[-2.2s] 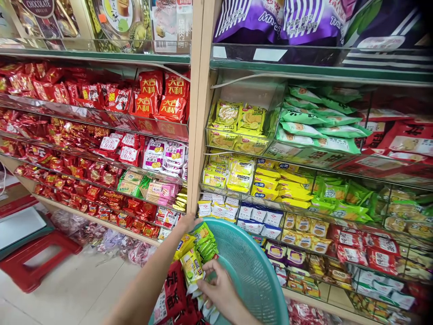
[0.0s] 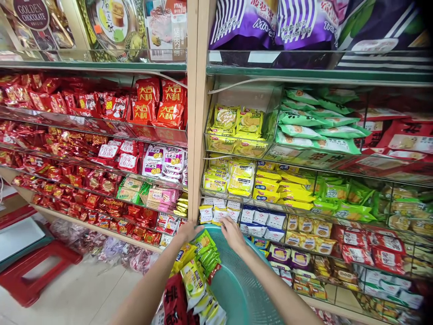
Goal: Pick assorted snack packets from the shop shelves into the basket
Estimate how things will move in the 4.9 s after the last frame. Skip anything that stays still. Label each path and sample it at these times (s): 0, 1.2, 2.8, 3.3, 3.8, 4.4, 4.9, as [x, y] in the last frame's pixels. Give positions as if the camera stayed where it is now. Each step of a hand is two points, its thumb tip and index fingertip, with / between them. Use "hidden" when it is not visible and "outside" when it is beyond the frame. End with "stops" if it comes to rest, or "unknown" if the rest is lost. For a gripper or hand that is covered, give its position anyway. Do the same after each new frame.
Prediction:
teal plastic basket: [220, 291] [221, 294] [221, 252] [210, 267] [200, 293] [233, 297] [287, 312]
bunch of yellow-green and white snack packets: [196, 289] [193, 290] hidden hidden hidden hidden [249, 324]
left hand: [205, 226]/[197, 227] [203, 230]/[195, 234] [211, 236]/[204, 241] [200, 252]/[193, 253] [191, 272]/[185, 270] [217, 267]/[208, 270] [252, 255]/[238, 261]
right hand: [224, 225]/[219, 223] [225, 226]/[222, 227] [240, 241]/[240, 242] unknown

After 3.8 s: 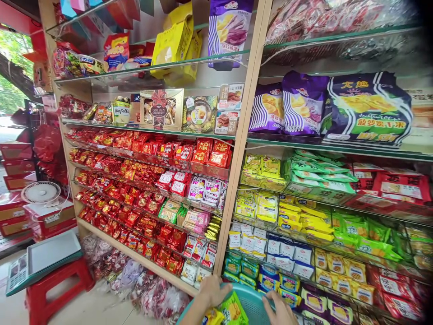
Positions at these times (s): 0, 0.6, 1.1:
teal plastic basket: [240, 309] [272, 320] outside
left hand: [232, 284]/[223, 287] [255, 283]/[245, 290] [287, 279]/[273, 287]
right hand: [267, 297]/[267, 303] [309, 320]/[306, 315] outside

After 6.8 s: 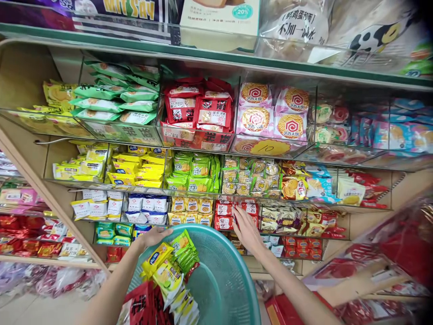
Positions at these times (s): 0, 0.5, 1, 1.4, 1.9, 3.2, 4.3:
right hand: [237, 225]/[233, 210] [225, 212]/[225, 201] [234, 215]/[236, 203] [234, 201]/[238, 198] [229, 201]/[231, 205] [234, 210]/[236, 212] [234, 213]/[231, 205]

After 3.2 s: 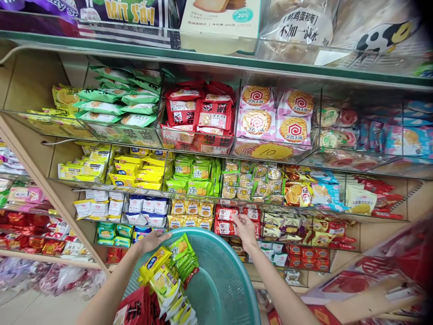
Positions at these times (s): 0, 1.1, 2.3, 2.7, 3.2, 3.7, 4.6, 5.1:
teal plastic basket: [195, 290] [192, 297] [188, 304] [187, 312] [186, 313] [185, 308] [188, 304] [188, 302]
bunch of small red and white snack packets: hidden hidden [224, 223] [201, 286] [199, 292] [196, 300] [198, 296] [198, 295]
right hand: [234, 214]/[236, 217] [234, 218]/[231, 209] [228, 229]/[220, 213] [206, 303]/[205, 284] unknown

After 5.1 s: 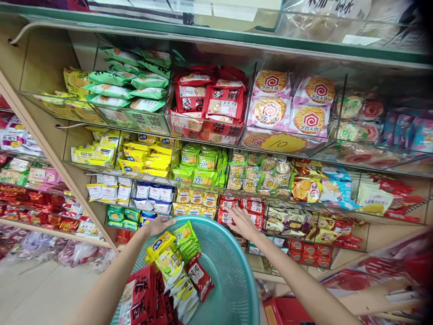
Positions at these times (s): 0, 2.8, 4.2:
teal plastic basket: [189, 282] [186, 286] [197, 272]
bunch of small red and white snack packets: [199, 276] [201, 292] hidden
bunch of small red and white snack packets: [226, 215] [192, 277] [196, 274]
right hand: [231, 223]/[224, 208] [193, 257]/[192, 256] [233, 205]/[232, 198]

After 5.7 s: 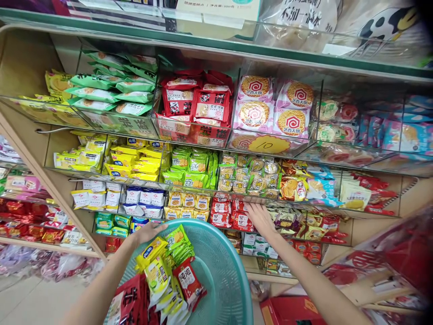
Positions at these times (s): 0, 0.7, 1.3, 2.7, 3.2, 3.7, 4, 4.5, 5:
teal plastic basket: [184, 284] [184, 287] [181, 291] [183, 286] [184, 283] [183, 287] [187, 285] [184, 287] [179, 296]
bunch of small red and white snack packets: [189, 282] [189, 283] [189, 282] hidden hidden hidden [191, 289] stops
bunch of small red and white snack packets: [242, 219] [243, 220] [241, 221] hidden hidden [182, 275] stops
right hand: [249, 211]/[244, 202] [247, 211]/[243, 202] [242, 219]/[239, 207] unknown

